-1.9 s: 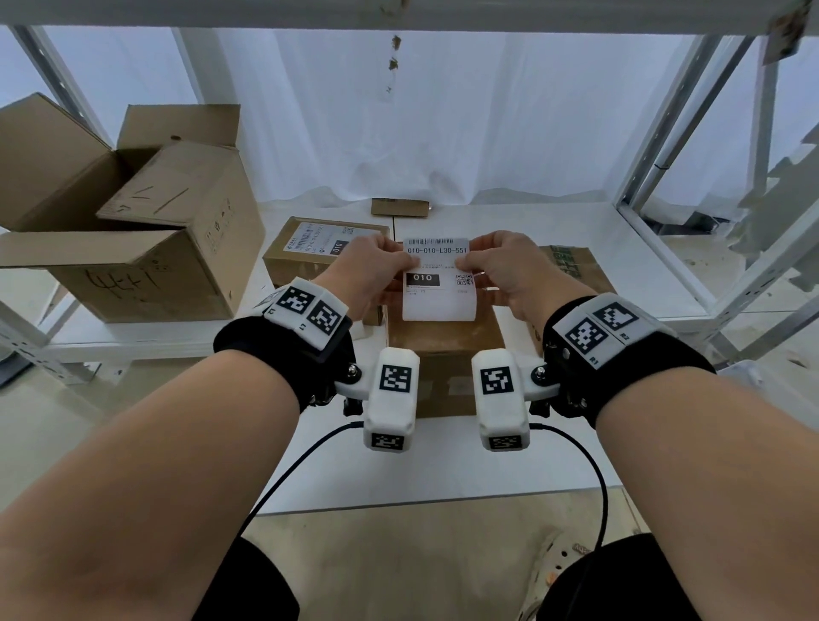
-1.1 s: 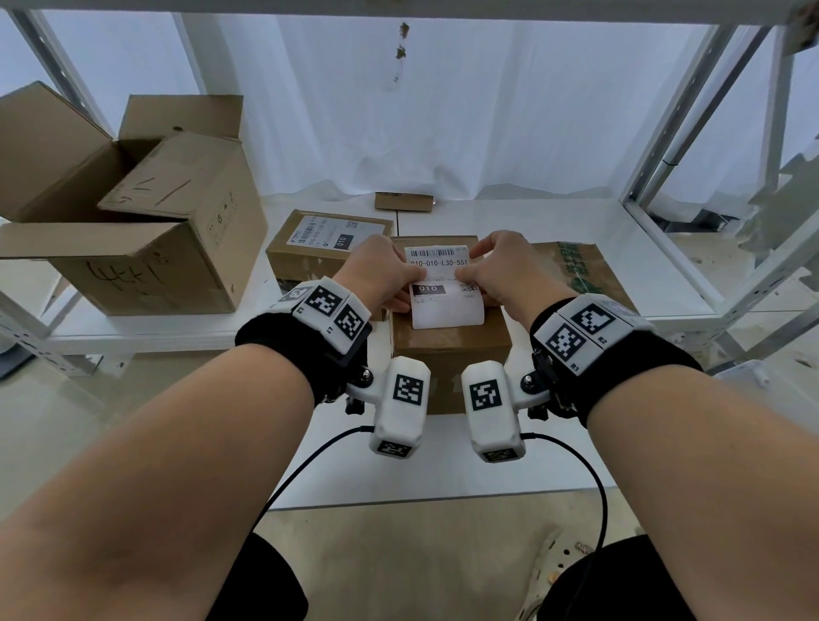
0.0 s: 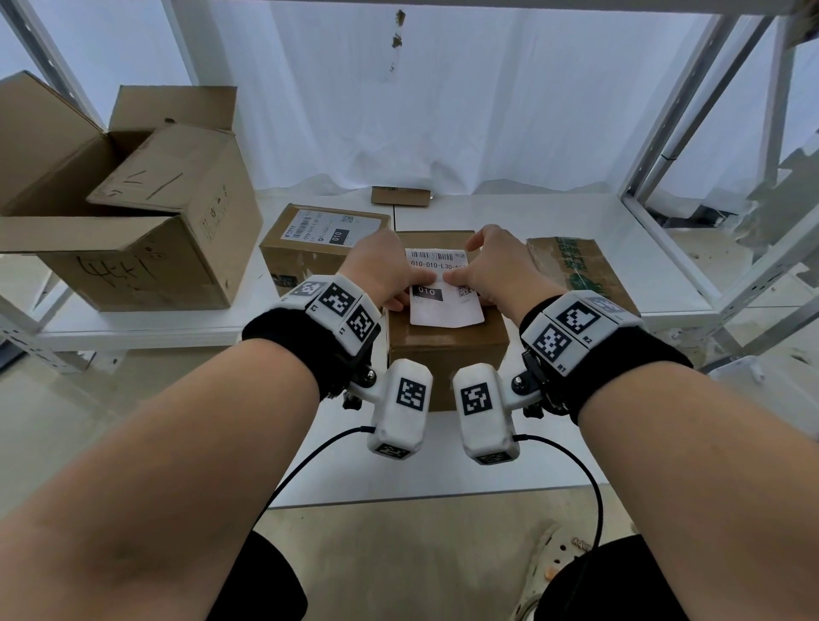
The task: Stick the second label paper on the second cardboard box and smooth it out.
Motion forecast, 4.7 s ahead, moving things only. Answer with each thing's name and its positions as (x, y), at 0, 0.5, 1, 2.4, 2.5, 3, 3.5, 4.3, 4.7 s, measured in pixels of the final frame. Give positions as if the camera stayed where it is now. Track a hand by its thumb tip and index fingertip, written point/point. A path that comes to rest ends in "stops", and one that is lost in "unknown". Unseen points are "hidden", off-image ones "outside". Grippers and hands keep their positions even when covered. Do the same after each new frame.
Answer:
left hand: (434, 274)/(408, 278) (429, 274)/(410, 272) (443, 273)/(418, 264) (443, 271)/(419, 261) (436, 270)/(412, 252) (405, 229)/(401, 224) (405, 259)/(396, 242) (404, 262)/(396, 242) (413, 257)/(422, 225)
right hand: (445, 271)/(470, 244) (443, 275)/(468, 244) (437, 279)/(469, 240) (421, 261)/(431, 248) (423, 256)/(431, 240) (441, 251)/(430, 223) (428, 270)/(411, 250) (420, 261)/(412, 236) (466, 252)/(465, 242)

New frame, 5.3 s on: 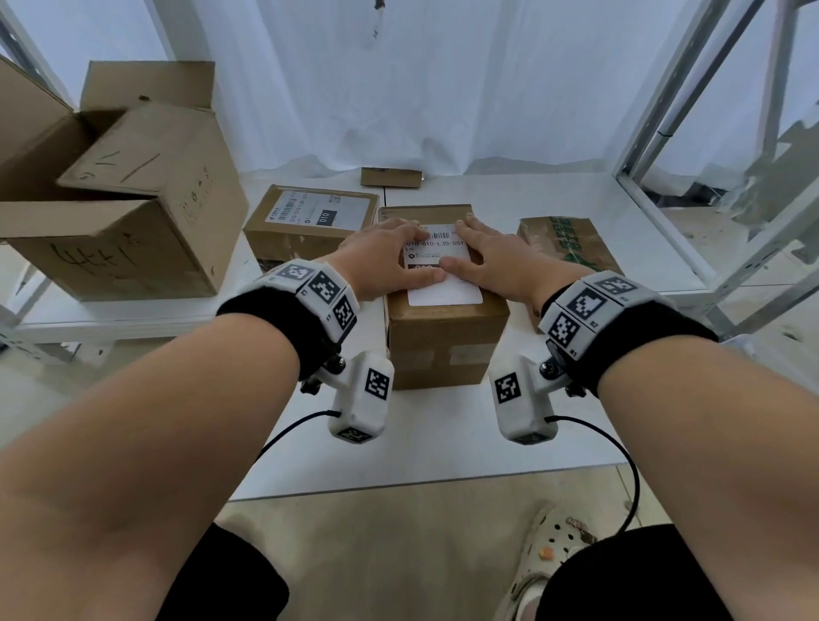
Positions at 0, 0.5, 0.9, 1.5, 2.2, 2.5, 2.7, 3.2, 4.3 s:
white shipping label: (440, 264) (441, 262) (442, 266) (438, 264) (419, 283) (413, 286) (413, 288) (431, 267) (435, 267)
left hand: (447, 273)/(428, 231) (449, 306)/(424, 228) (437, 266)/(422, 230) (434, 283)/(412, 233) (391, 228)/(392, 219) (389, 235)/(386, 222) (392, 244)/(387, 222) (395, 243)/(391, 224) (436, 266)/(430, 232)
right hand: (439, 261)/(457, 223) (440, 277)/(458, 227) (446, 302)/(462, 239) (448, 285)/(460, 240) (406, 261)/(403, 231) (400, 262)/(398, 230) (402, 250)/(395, 222) (435, 235)/(435, 211) (441, 248)/(447, 224)

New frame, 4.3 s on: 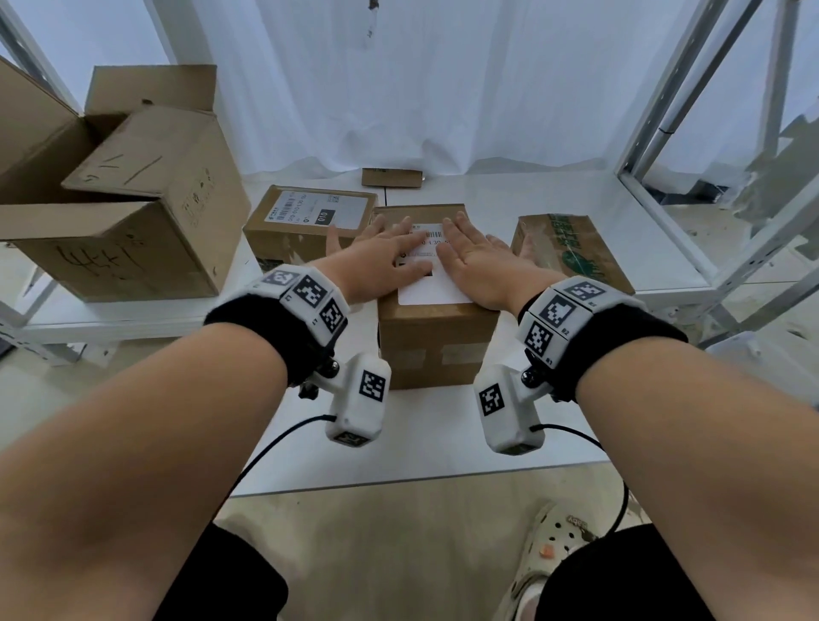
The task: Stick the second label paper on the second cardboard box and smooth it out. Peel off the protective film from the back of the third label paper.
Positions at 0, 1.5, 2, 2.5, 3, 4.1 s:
white shipping label: (431, 265) (425, 261) (453, 220) (472, 196) stops
plain brown cardboard box: (434, 307) (434, 307) (451, 271) (472, 242) (474, 219) (474, 219)
cardboard box with green print: (571, 252) (571, 252) (571, 252) (571, 252) (578, 261) (313, 279)
left hand: (432, 264)/(427, 230) (433, 305)/(387, 227) (439, 242)/(424, 219) (473, 252)/(452, 214) (458, 236)/(455, 222) (331, 239)/(292, 250)
right hand: (436, 246)/(444, 222) (432, 253)/(457, 223) (480, 242)/(490, 224) (535, 217)/(544, 222) (541, 291)/(596, 262) (308, 311)/(385, 210)

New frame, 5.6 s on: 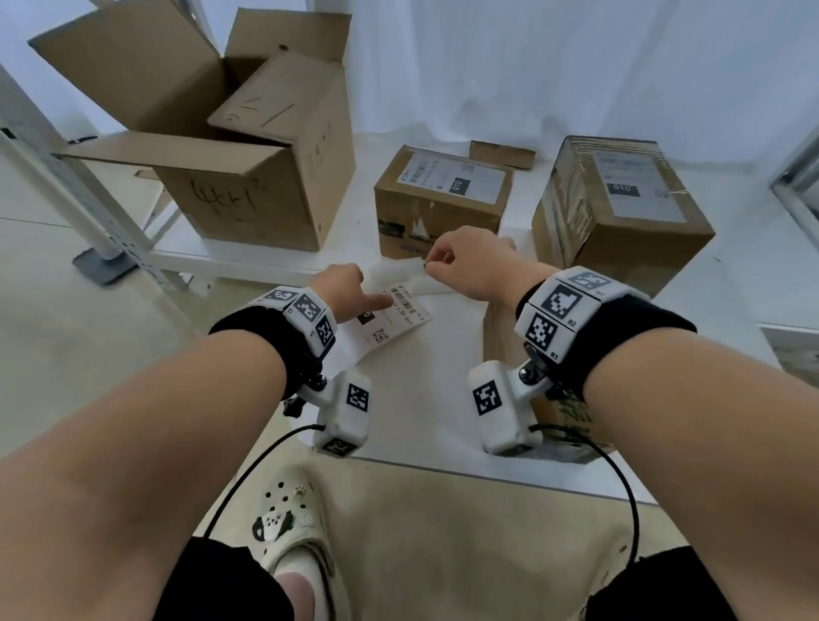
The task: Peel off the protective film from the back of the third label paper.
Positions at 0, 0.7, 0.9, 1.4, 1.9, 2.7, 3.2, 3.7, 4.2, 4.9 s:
white shipping label: (388, 319) (450, 256) (500, 239) (551, 238) (541, 254) (511, 241) (517, 229) (513, 233) (511, 237) (517, 248)
left hand: (394, 299)/(359, 283) (446, 263)/(459, 237) (490, 206)/(485, 199) (519, 191)/(515, 198) (536, 207)/(530, 219) (534, 189)/(533, 206) (548, 209)/(551, 215) (544, 206)/(550, 214) (541, 202)/(546, 211) (545, 192)/(545, 205)
right hand: (429, 255)/(428, 266) (463, 213)/(466, 219) (509, 201)/(509, 206) (565, 200)/(574, 196) (555, 190)/(540, 207) (542, 198)/(537, 198) (553, 193)/(546, 197) (552, 195)/(546, 200) stops

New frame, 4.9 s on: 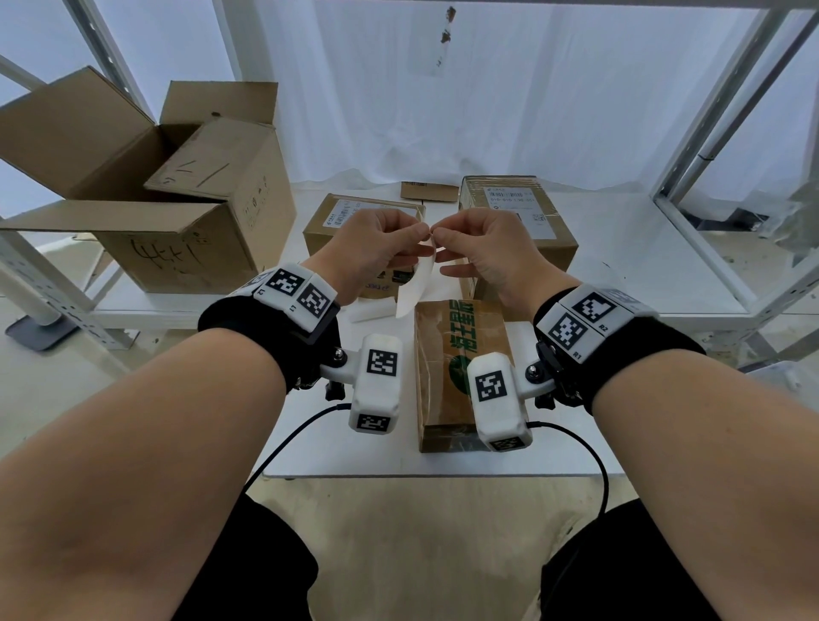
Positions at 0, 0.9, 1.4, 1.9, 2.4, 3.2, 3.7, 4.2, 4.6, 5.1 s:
left hand: (429, 227)/(431, 237) (433, 245)/(437, 249) (430, 231)/(432, 240) (430, 234)/(430, 240) (428, 225)/(427, 234) (436, 235)/(434, 243) (435, 240)/(432, 248) (435, 230)/(431, 239) (431, 233)/(430, 240) (436, 239)/(430, 245)

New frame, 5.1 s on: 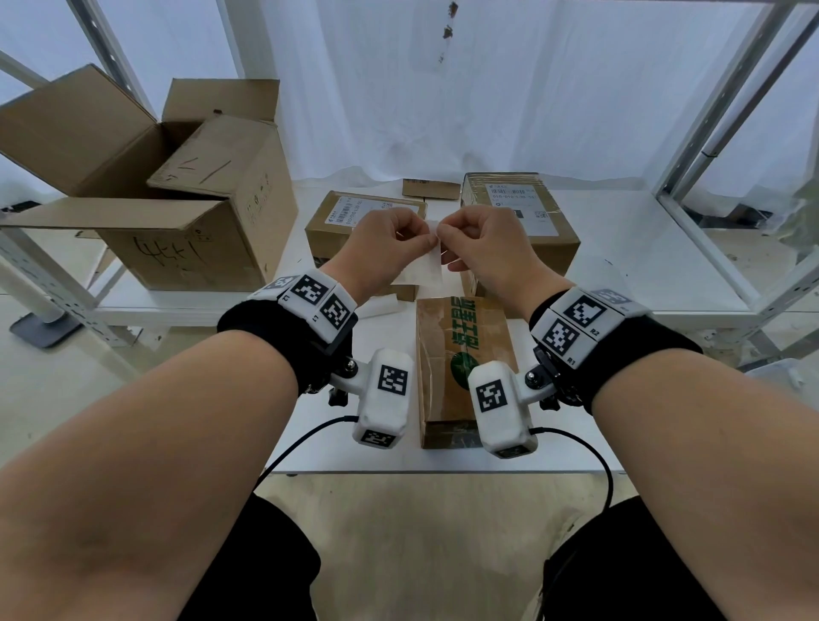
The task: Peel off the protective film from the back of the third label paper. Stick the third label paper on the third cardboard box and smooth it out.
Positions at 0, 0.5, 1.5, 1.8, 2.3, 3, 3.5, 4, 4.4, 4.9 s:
white shipping label: (424, 261) (430, 226) (430, 244) (428, 229) (426, 231) (446, 229) (452, 223) (451, 216) (477, 231) (478, 292)
white label backing film: hidden hidden hidden hidden (406, 243) (411, 250) (410, 239) (381, 262) (352, 333) (374, 340)
left hand: (438, 236)/(432, 242) (414, 222)/(413, 228) (430, 234)/(427, 235) (415, 220)/(414, 223) (391, 207)/(393, 211) (400, 215)/(408, 225) (402, 223)/(393, 229) (360, 279)/(348, 271) (339, 347)/(329, 327) (363, 320)/(359, 310)
right hand: (439, 226)/(435, 228) (455, 215)/(448, 221) (436, 222)/(444, 203) (447, 227)/(439, 217) (445, 247)/(432, 226) (460, 225)/(454, 215) (473, 215)/(469, 206) (487, 195)/(490, 196) (480, 242)/(505, 227) (489, 270)/(489, 254)

